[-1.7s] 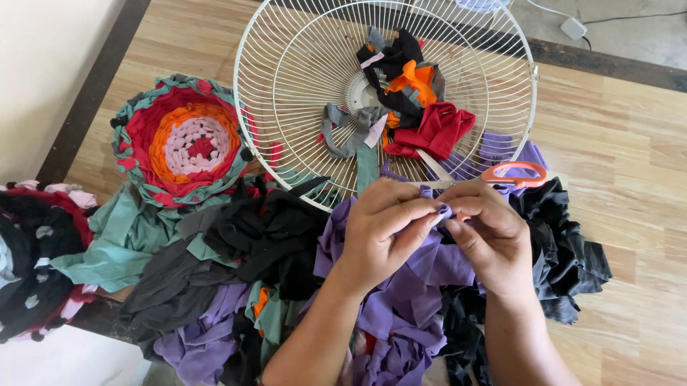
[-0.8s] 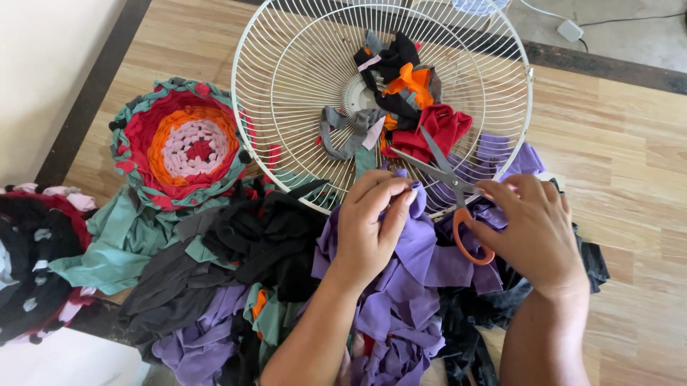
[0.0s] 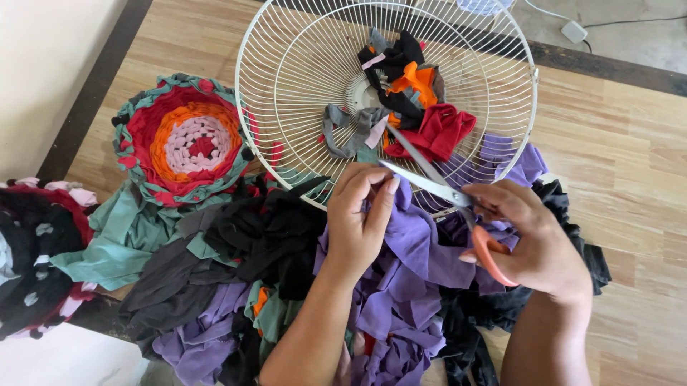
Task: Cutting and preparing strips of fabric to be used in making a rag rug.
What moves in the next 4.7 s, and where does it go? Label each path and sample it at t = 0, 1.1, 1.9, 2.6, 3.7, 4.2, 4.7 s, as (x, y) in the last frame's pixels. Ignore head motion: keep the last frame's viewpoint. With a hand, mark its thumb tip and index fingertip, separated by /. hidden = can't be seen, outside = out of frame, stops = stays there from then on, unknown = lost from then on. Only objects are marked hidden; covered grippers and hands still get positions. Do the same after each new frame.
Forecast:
orange-handled scissors: (455, 197) (431, 203) (430, 205) (481, 169) (454, 162) stops
long purple fabric strip: (404, 209) (403, 215) (405, 215) (408, 210) (446, 215) (454, 225) (458, 214)
left hand: (395, 182)/(391, 177) (390, 184)/(385, 175) (391, 186)/(388, 181) (405, 194)/(400, 191) (437, 219)/(436, 206) (445, 231)/(440, 218) (437, 231)/(439, 181)
right hand: (460, 252)/(468, 189) (429, 259)/(441, 194) (428, 258)/(440, 197) (486, 209)/(504, 161) (467, 220)/(465, 202) (467, 228)/(460, 223) (486, 205)/(479, 193)

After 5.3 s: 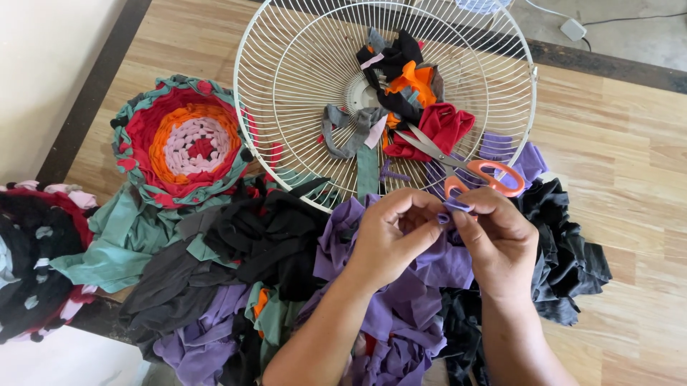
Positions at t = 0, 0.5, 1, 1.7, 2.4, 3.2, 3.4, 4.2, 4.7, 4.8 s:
long purple fabric strip: (452, 212) (456, 210) (458, 211) (449, 217) (447, 234) (446, 237) (452, 232) (450, 226) (456, 226) (457, 224)
left hand: (442, 224)/(440, 215) (443, 217)/(438, 213) (444, 218)/(445, 206) (440, 219)/(433, 210) (441, 226)/(447, 214) (430, 247)/(438, 238) (433, 249)/(441, 240) (431, 245)/(433, 235) stops
right hand: (458, 216)/(460, 207) (460, 216)/(464, 203) (476, 211)/(469, 198) (460, 219)/(460, 204) (450, 249)/(457, 236) (455, 238)/(457, 230) (470, 230)/(467, 220) (476, 225)/(464, 213) (484, 216)/(476, 213) (487, 214)/(477, 209)

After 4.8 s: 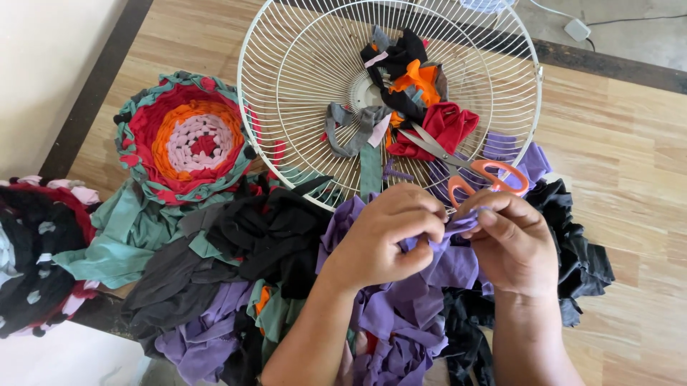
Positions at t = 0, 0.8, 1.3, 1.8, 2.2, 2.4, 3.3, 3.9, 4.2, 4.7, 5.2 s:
long purple fabric strip: (459, 225) (461, 226) (482, 203) (469, 199) (449, 179) (429, 216) (471, 207) (489, 203) (471, 208) (440, 233) (497, 205)
left hand: (432, 246)/(434, 239) (448, 222)/(444, 215) (463, 247)/(454, 234) (387, 233)/(389, 215) (345, 178)/(354, 201) (389, 204)/(400, 224) (361, 183)/(357, 205) (414, 226)/(422, 234) (366, 178)/(365, 200) (429, 231)/(430, 242) (385, 229)/(387, 245)
right hand: (490, 216)/(480, 210) (483, 226)/(472, 220) (556, 191)/(536, 194) (602, 167)/(588, 183) (567, 173)/(546, 174) (476, 224)/(472, 217) (630, 190)/(604, 190) (552, 193)/(543, 188) (609, 193)/(598, 209) (438, 281)/(433, 267) (578, 198)/(570, 198)

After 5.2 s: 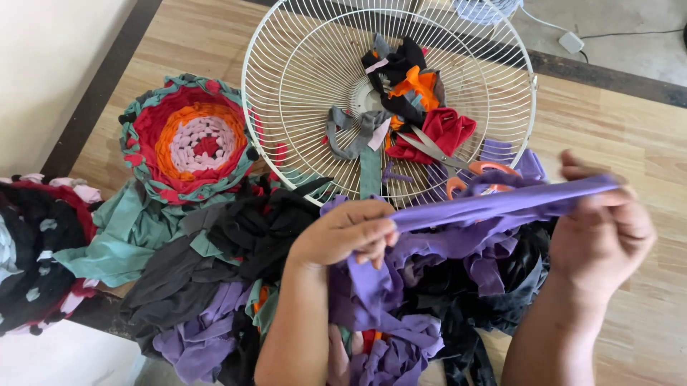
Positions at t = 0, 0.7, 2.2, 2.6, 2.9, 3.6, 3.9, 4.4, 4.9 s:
long purple fabric strip: (494, 204) (442, 229) (466, 213) (454, 202) (446, 216) (483, 212) (414, 210) (437, 252) (497, 225)
left hand: (387, 226)/(389, 241) (402, 214)/(399, 231) (417, 244)/(425, 225) (342, 168)/(345, 185) (388, 202)/(389, 219) (366, 202)/(366, 216) (260, 155)/(269, 183) (434, 240)/(435, 234) (385, 191)/(383, 213)
right hand: (570, 198)/(562, 197) (485, 248)/(486, 248) (505, 224)/(495, 212) (626, 196)/(618, 223) (501, 255)/(495, 251) (632, 194)/(618, 186) (554, 231)/(542, 239) (421, 280)/(419, 268) (649, 202)/(632, 212)

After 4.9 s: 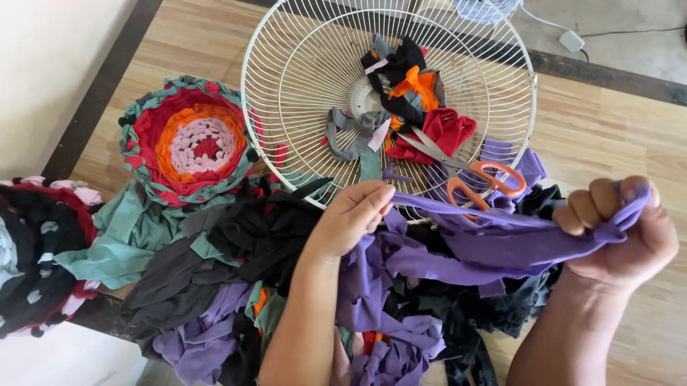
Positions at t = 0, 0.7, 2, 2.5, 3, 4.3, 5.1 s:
long purple fabric strip: (499, 225) (503, 187) (413, 236) (474, 221) (456, 215) (451, 212) (443, 221)
left hand: (387, 192)/(385, 213) (370, 186)/(374, 204) (279, 156)/(296, 180) (407, 187)/(410, 177) (446, 210)/(444, 202) (444, 215)/(443, 196) (437, 214)/(438, 202)
right hand: (654, 202)/(637, 212) (674, 205)/(647, 215) (524, 265)/(512, 253) (545, 194)/(539, 191) (474, 208)/(466, 198) (462, 213)/(456, 203) (451, 229)/(454, 218)

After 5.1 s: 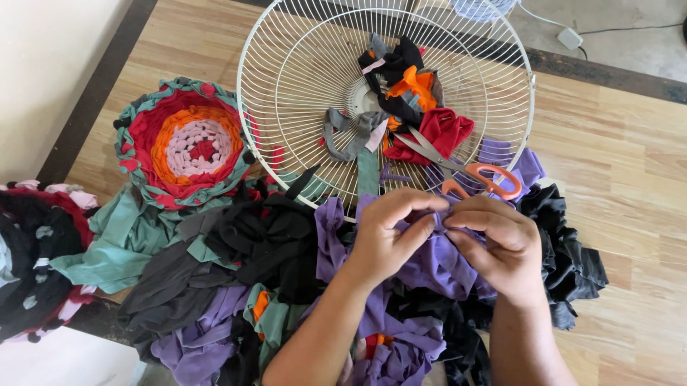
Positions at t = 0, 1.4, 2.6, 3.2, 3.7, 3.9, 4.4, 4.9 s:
long purple fabric strip: (441, 225) (492, 213) (459, 201) (444, 208) (484, 197) (503, 205) (435, 222) (476, 228)
left hand: (435, 217)/(437, 206) (392, 203)/(398, 197) (380, 227)/(386, 187) (414, 214)/(417, 210) (382, 175)/(376, 196) (352, 172)/(352, 187) (409, 204)/(400, 227) (426, 214)/(418, 231)
right hand: (450, 232)/(453, 222) (675, 194)/(656, 189) (553, 198)/(538, 199) (458, 212)/(469, 199) (609, 202)/(587, 214) outside (457, 232)/(456, 223) (553, 206)/(565, 197)

